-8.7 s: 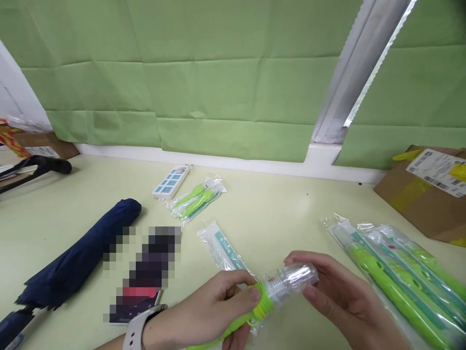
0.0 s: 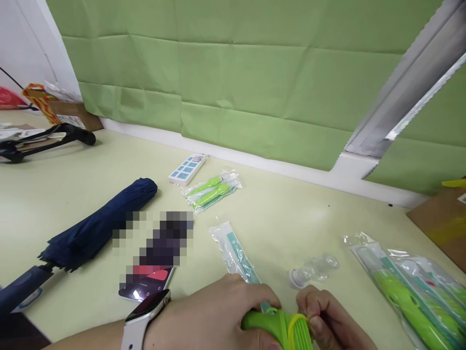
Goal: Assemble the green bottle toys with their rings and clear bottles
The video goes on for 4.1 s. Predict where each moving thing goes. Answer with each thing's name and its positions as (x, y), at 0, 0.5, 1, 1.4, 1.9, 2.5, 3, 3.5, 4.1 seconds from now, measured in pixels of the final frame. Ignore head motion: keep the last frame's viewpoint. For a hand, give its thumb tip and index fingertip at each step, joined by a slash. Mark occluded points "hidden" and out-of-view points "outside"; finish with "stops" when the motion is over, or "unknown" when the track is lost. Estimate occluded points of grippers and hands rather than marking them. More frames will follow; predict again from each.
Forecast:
green plastic toy tube: (275, 328) (275, 313) (260, 282) (253, 275) (238, 238) (275, 337) (266, 320) (268, 318) (265, 323)
yellow plastic ring: hidden hidden (295, 301) (296, 314) (286, 327) (293, 322) (298, 317) (308, 316) (294, 330)
empty clear wrapper with teal label: (236, 260) (236, 260) (236, 260) (259, 272) (241, 227) (243, 232) stops
left hand: outside/(285, 328) (277, 330)/(300, 317) (261, 294)/(273, 266) (255, 291)/(264, 264) (237, 246)/(243, 229) outside/(288, 314) outside/(272, 310) (276, 345)/(287, 330) (289, 340)/(281, 332)

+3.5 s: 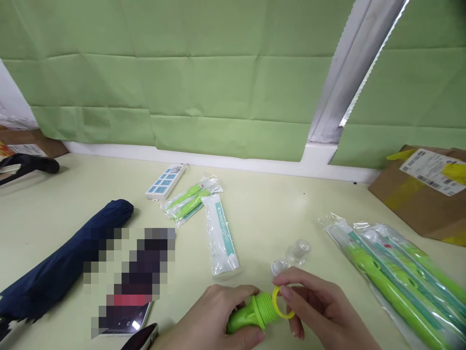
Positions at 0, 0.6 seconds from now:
yellow plastic ring: (283, 301) (271, 318)
left hand: (258, 339)/(268, 320) (267, 330)/(263, 324)
right hand: (279, 286)/(272, 290) (273, 302)/(257, 302)

